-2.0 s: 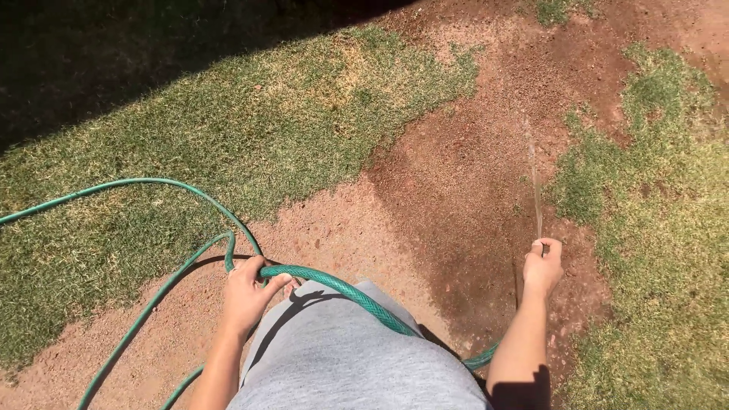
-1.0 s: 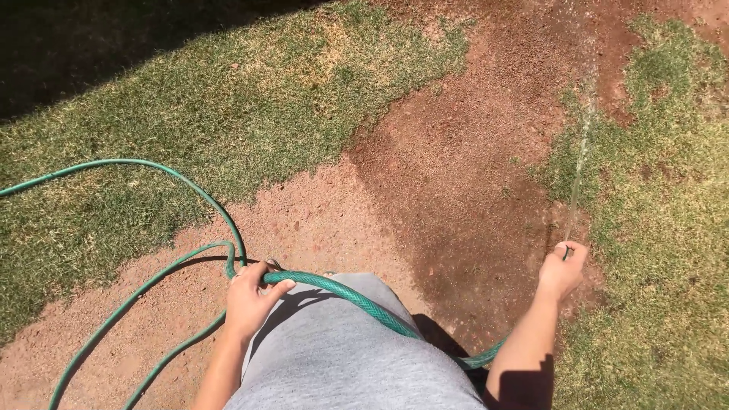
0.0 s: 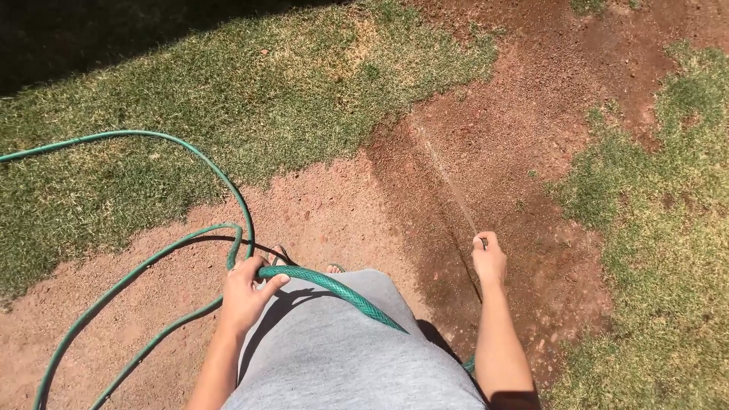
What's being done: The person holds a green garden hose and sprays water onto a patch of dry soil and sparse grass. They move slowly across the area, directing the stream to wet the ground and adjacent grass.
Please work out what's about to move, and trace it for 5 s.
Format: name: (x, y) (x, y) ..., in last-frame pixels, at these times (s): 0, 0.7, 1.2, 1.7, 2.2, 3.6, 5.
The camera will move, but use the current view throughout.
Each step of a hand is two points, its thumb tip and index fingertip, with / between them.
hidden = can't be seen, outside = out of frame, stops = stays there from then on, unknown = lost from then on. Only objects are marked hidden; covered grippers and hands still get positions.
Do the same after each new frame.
green garden hose: (292, 271) (293, 269) (288, 270) (284, 275) (279, 281) (287, 269) (314, 266)
left hand: (291, 276)/(269, 278) (292, 274)/(270, 276) (287, 275)/(266, 275) (282, 281)/(260, 284) (275, 287)/(254, 290) (286, 272)/(264, 274) (311, 272)/(289, 272)
right hand: (478, 241)/(474, 238) (487, 241)/(485, 236) (469, 229)/(467, 226) (460, 230)/(457, 227) (453, 216)/(453, 214) (483, 229)/(481, 226) (543, 280)/(541, 277)

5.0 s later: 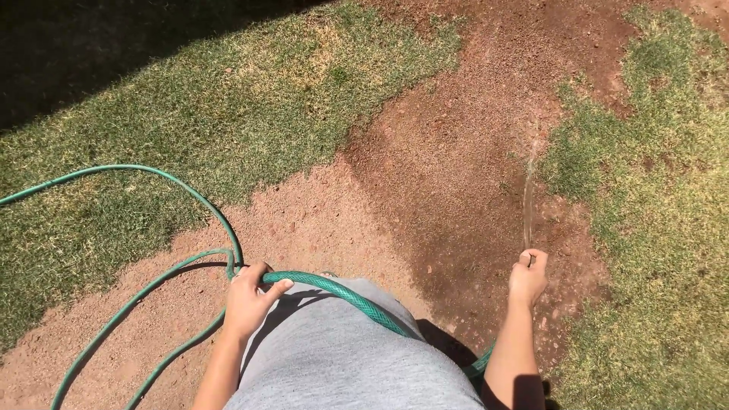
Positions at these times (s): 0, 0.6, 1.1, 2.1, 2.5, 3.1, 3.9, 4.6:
green garden hose: (295, 276) (288, 282) (273, 307) outside (214, 397) (200, 407) (225, 399) (229, 404)
left hand: (291, 282)/(270, 284) (286, 286)/(265, 289) (269, 316)/(248, 315) outside outside outside outside outside
right hand: (527, 257)/(525, 254) (506, 265)/(504, 262) (523, 265)/(523, 261) (310, 277)/(311, 272) (405, 266)/(408, 263) (353, 275)/(349, 270) (385, 274)/(384, 270) (403, 261)/(401, 257)

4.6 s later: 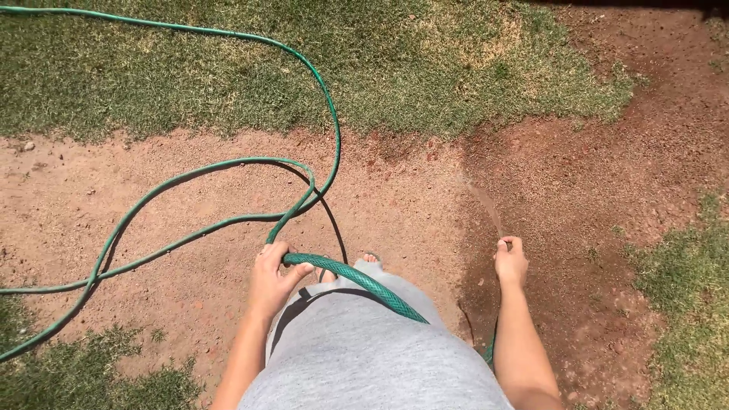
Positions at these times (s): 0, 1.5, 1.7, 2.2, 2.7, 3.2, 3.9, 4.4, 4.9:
green garden hose: (313, 260) (304, 269) (302, 272) (300, 274) (303, 252) (310, 256) (332, 275) (345, 266) (289, 260)
left hand: (314, 267)/(292, 260) (303, 276)/(284, 274) (302, 280)/(283, 278) (296, 283)/(277, 283) (296, 271)/(278, 278) (304, 270)/(285, 277) (333, 279)/(311, 277) (348, 272)/(328, 263) (283, 266)/(266, 257)
right hand: (501, 242)/(498, 240) (444, 206)/(443, 203) (435, 198)/(434, 195) (444, 186)/(444, 184) (444, 139)/(447, 134) (454, 163)/(457, 159) (502, 218)/(502, 218) (536, 265)/(535, 264) (513, 291)/(514, 290)

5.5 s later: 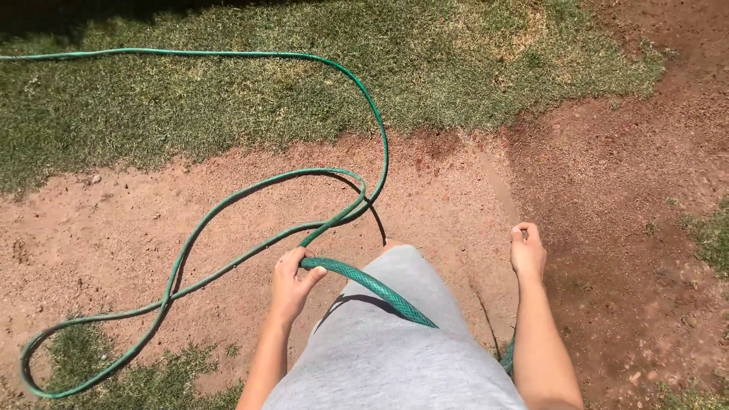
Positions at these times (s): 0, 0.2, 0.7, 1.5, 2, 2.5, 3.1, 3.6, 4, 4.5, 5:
green garden hose: (328, 264) (322, 261) (309, 242) (289, 192) (198, 209) (194, 222) (236, 248) (213, 207) (177, 203) (73, 168) outside
left hand: (327, 268)/(313, 264) (320, 266)/(307, 262) (299, 241)/(294, 240) (277, 181)/(272, 187) (178, 201)/(176, 200) (165, 219)/(165, 211) (216, 248)/(222, 231) (204, 199)/(221, 189) (173, 192)/(199, 190) (71, 157)/(113, 157) (6, 110)/(59, 117)
right hand: (512, 232)/(510, 229) (534, 228)/(534, 225) (568, 236)/(566, 233) (514, 191)/(510, 190) (387, 202)/(390, 202) (378, 239)/(381, 238) outside outside outside outside outside

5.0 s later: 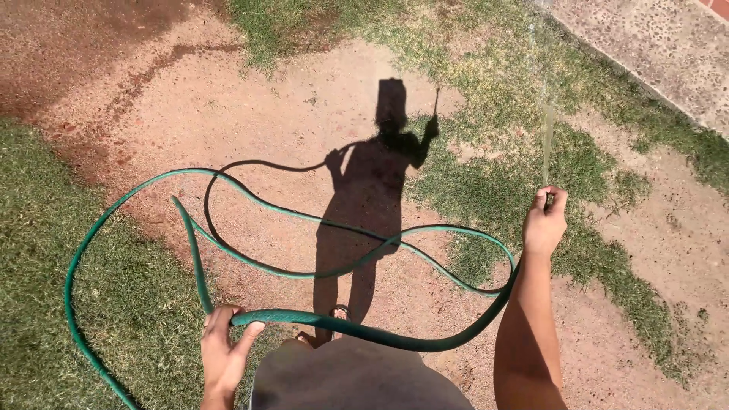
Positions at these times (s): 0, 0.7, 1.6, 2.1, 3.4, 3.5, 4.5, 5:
green garden hose: (269, 315) (256, 374) (413, 275) (436, 218) (538, 73) (540, 70) (521, 62) (512, 69)
left hand: (256, 322)/(245, 313) (245, 381)/(235, 373) (392, 281)/(378, 284) (433, 220)/(417, 224) (537, 71)/(525, 83) (542, 66)/(526, 79) (523, 56)/(512, 67) (521, 61)/(509, 67)
right hand: (544, 191)/(541, 192) (560, 279)/(563, 282) (677, 257)/(675, 256) (645, 241)/(641, 240) (670, 81)/(666, 83) (683, 83)/(674, 87) (655, 58)/(650, 59) (651, 85)/(647, 88)

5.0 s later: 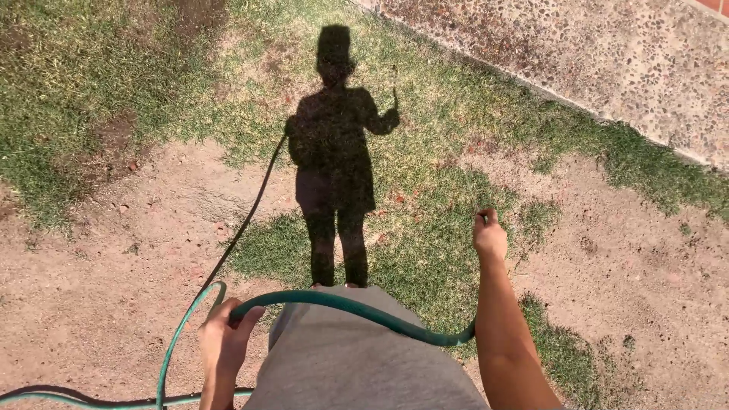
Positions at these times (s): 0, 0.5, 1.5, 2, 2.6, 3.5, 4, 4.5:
green garden hose: (268, 298) (279, 301) (280, 302) (281, 301) (277, 306) (339, 313) (393, 379) (290, 292)
right hand: (482, 216)/(480, 215) (488, 243)/(486, 242) (494, 265)/(492, 265) (507, 273)/(502, 275) (501, 254)/(497, 253) (514, 271)/(511, 268) (464, 262)/(461, 261) (507, 278)/(502, 276)

